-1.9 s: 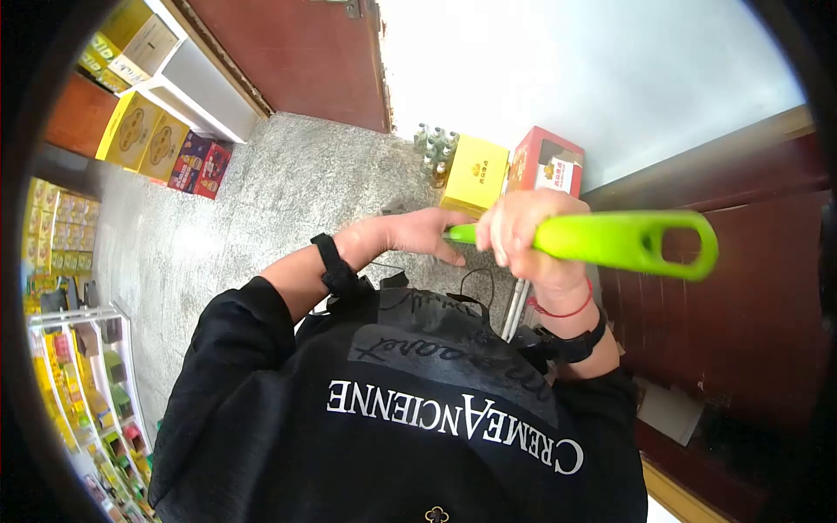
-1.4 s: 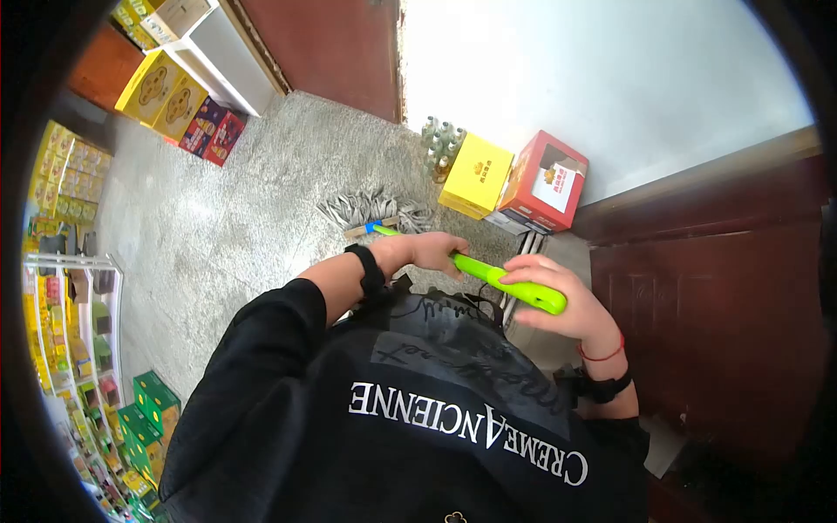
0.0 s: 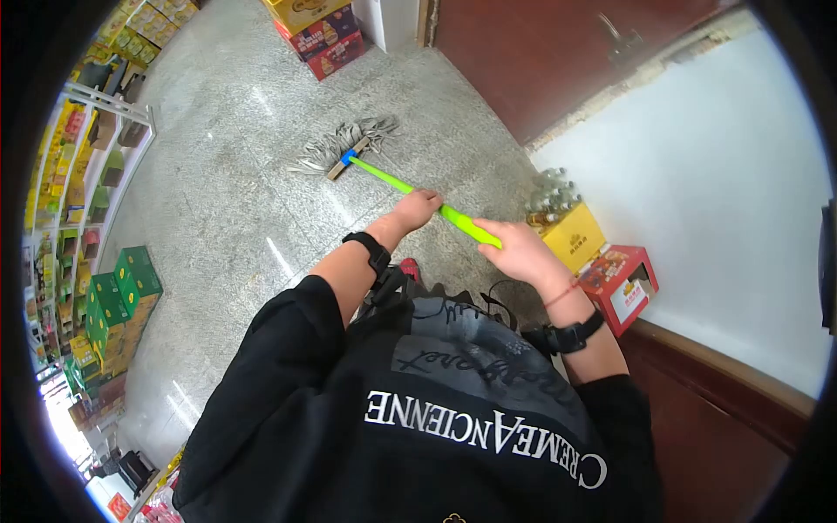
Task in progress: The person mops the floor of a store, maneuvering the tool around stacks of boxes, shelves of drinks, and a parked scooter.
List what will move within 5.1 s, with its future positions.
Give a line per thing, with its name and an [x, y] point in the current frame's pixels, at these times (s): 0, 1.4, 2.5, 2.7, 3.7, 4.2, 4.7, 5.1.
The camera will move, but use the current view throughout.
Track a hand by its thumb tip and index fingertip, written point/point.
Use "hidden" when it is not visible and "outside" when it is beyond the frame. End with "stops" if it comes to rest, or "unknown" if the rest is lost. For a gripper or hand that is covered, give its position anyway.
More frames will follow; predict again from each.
string mop with green handle: [398, 184] [209, 57] [160, 32] [155, 32] [141, 31] [154, 9] [160, 2] outside
left hand: [441, 201]/[440, 202] [215, 64]/[224, 64] [158, 35]/[167, 37] [151, 36]/[159, 38] [145, 33]/[151, 34] [157, 12]/[162, 14] [167, 1]/[170, 4] outside/[176, 0]
right hand: [483, 250]/[479, 224] [206, 76]/[216, 74] [157, 43]/[163, 42] [151, 46]/[158, 43] [133, 37]/[137, 37] [146, 16]/[151, 15] [156, 3]/[160, 2] outside

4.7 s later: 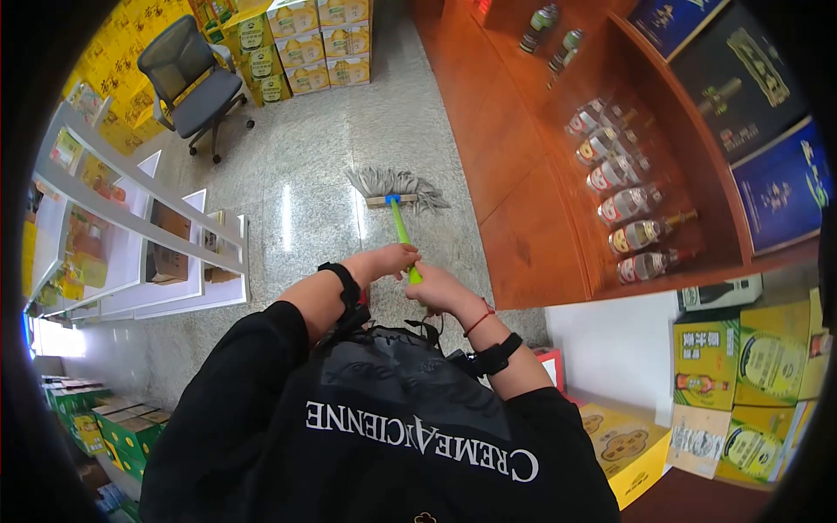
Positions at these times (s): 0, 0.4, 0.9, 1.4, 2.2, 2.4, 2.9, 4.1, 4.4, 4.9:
string mop with green handle: [402, 233] [388, 154] [387, 94] [414, 53] [396, 29] [388, 32] [353, 40] [258, 50] [227, 64] [198, 85]
left hand: [421, 257]/[417, 256] [418, 187]/[412, 188] [419, 121]/[412, 126] [444, 70]/[435, 80] [421, 48]/[412, 59] [408, 59]/[396, 69] [356, 73]/[350, 81] [251, 79]/[252, 80] [215, 94]/[219, 93] [187, 116]/[192, 115]
right hand: [410, 293]/[414, 278] [404, 195]/[404, 182] [408, 115]/[410, 108] [446, 61]/[443, 61] [417, 36]/[422, 40] [395, 36]/[403, 43] [329, 47]/[343, 54] [212, 58]/[222, 61] [182, 79]/[190, 81] [152, 98]/[160, 100]

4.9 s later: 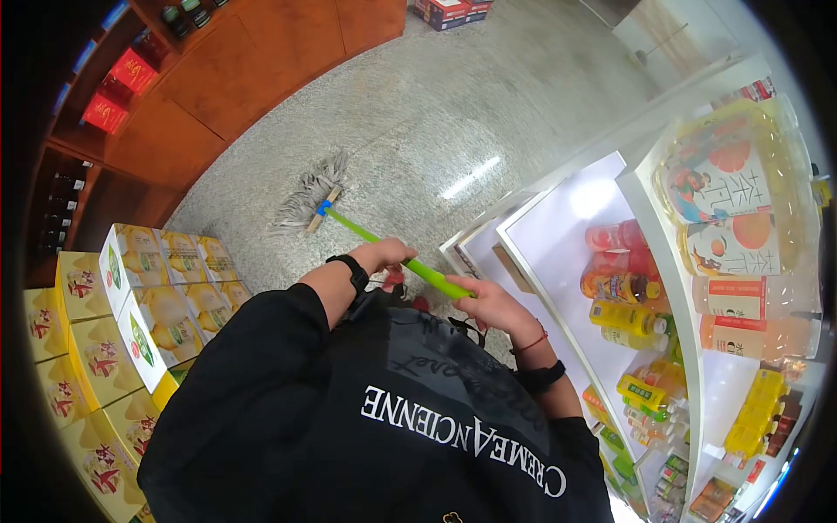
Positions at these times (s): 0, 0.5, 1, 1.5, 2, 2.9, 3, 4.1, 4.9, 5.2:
string mop with green handle: [362, 234] [368, 232] [436, 292] [437, 340] [467, 384] [498, 446] [496, 459] [538, 522] outside outside
left hand: [416, 253]/[406, 265] [426, 251]/[416, 262] [475, 293]/[456, 284] [484, 344]/[460, 330] [516, 385]/[490, 369] [523, 438]/[504, 426] [519, 455]/[498, 444] outside outside outside
right hand: [459, 302]/[448, 279] [471, 297]/[459, 276] [526, 352]/[511, 324] [514, 402]/[501, 373] [542, 433]/[531, 409] [543, 486]/[537, 466] [535, 497]/[530, 478] [529, 508]/[524, 500] outside outside

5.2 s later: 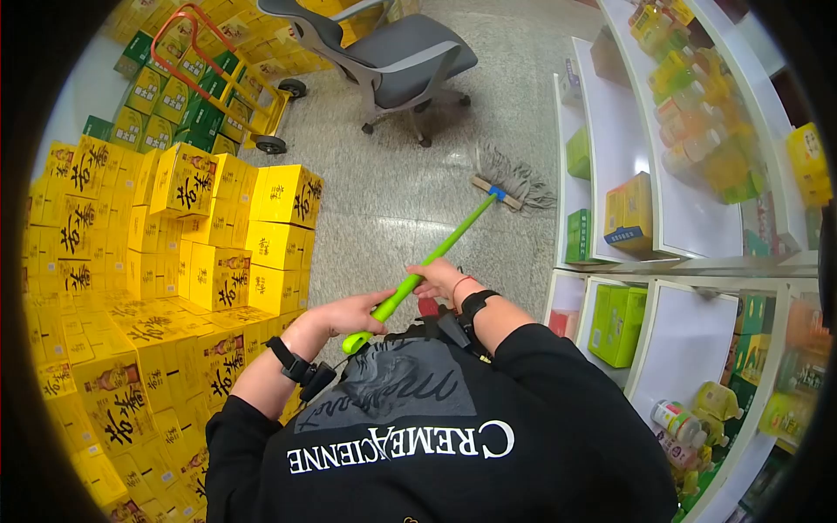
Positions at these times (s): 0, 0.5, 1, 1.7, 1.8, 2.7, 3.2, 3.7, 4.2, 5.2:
string mop with green handle: [452, 239] [494, 260] [431, 334] [348, 381] [352, 371] [306, 443] [300, 439] [294, 438] [287, 475] [354, 508]
left hand: [385, 333]/[393, 292] [477, 345]/[473, 307] [380, 426]/[379, 393] [322, 466]/[320, 439] [332, 455]/[330, 427] [297, 515]/[292, 495] [294, 502]/[290, 482] [293, 493]/[288, 475] outside/[280, 509] outside
right hand: [410, 268]/[414, 277] [471, 277]/[474, 276] [398, 355]/[400, 360] [334, 402]/[340, 406] [344, 386]/[348, 389] [302, 473]/[314, 473] [300, 453]/[308, 455] [294, 457]/[301, 458] [286, 482]/[291, 483] [341, 507]/[343, 509]

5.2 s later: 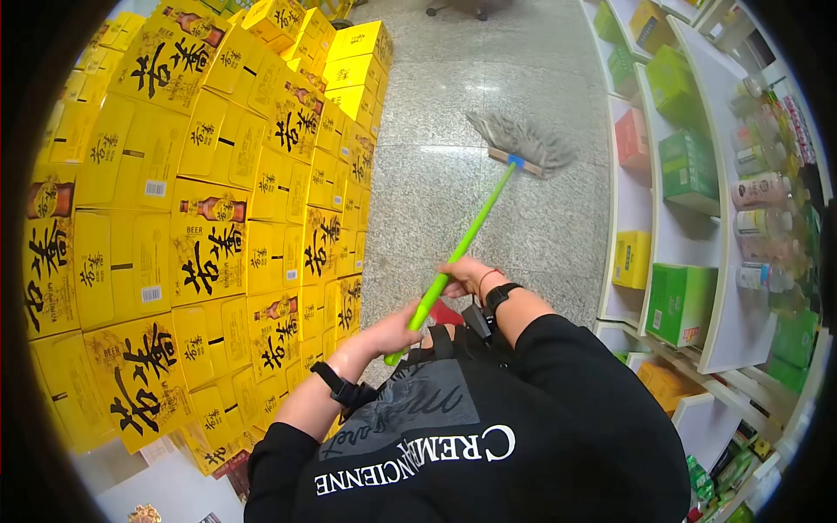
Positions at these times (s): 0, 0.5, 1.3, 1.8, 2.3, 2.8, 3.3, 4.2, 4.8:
string mop with green handle: [475, 226] [463, 302] [556, 308] [511, 353] [427, 424] [429, 397] [397, 411] [361, 446] [366, 449]
left hand: [421, 336]/[424, 301] [383, 400]/[392, 365] [516, 394]/[516, 364] [458, 444]/[457, 416] [388, 504]/[387, 484] [399, 467]/[400, 447] [369, 480]/[371, 462] [353, 508]/[354, 499] [363, 504]/[363, 491]
right hand: [439, 268]/[441, 278] [418, 332]/[416, 340] [526, 323]/[525, 329] [470, 370]/[469, 375] [397, 445]/[399, 449] [409, 404]/[412, 407] [378, 423]/[384, 428] [364, 456]/[366, 448] [362, 457]/[367, 454]

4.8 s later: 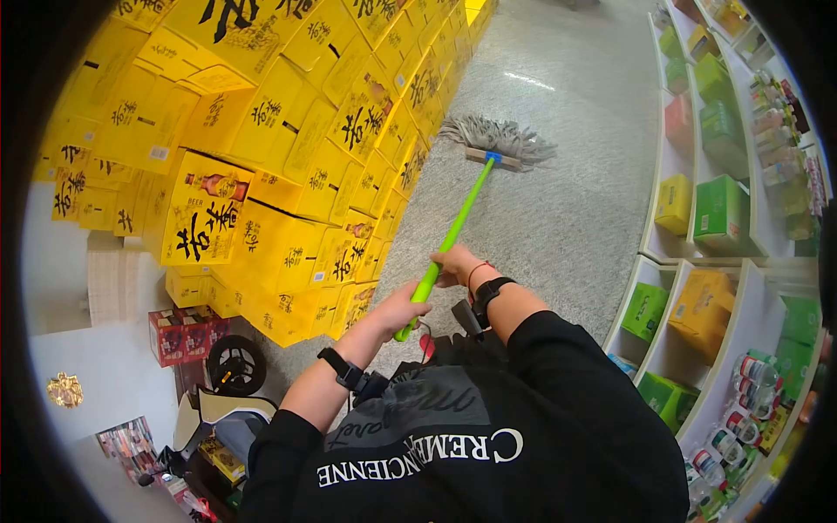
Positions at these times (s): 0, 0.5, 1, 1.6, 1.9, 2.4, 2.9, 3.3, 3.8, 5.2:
string mop with green handle: [462, 217] [396, 328] [402, 372] [495, 386] [481, 411] [426, 450] [444, 459] [456, 472] [447, 421] outside
left hand: [430, 307]/[432, 291] [347, 427]/[351, 400] [356, 446]/[362, 421] [455, 448]/[459, 433] [449, 454]/[453, 442] [420, 437]/[421, 431] [476, 458]/[474, 456] [484, 466]/[477, 453] [480, 424]/[468, 404] [444, 522]/outside
right hand: [430, 259]/[434, 262] [367, 369]/[376, 371] [386, 388]/[400, 393] [457, 409]/[462, 405] [444, 430]/[447, 432] [415, 472]/[423, 468] outside/[458, 508] outside [453, 515]/[463, 499] outside

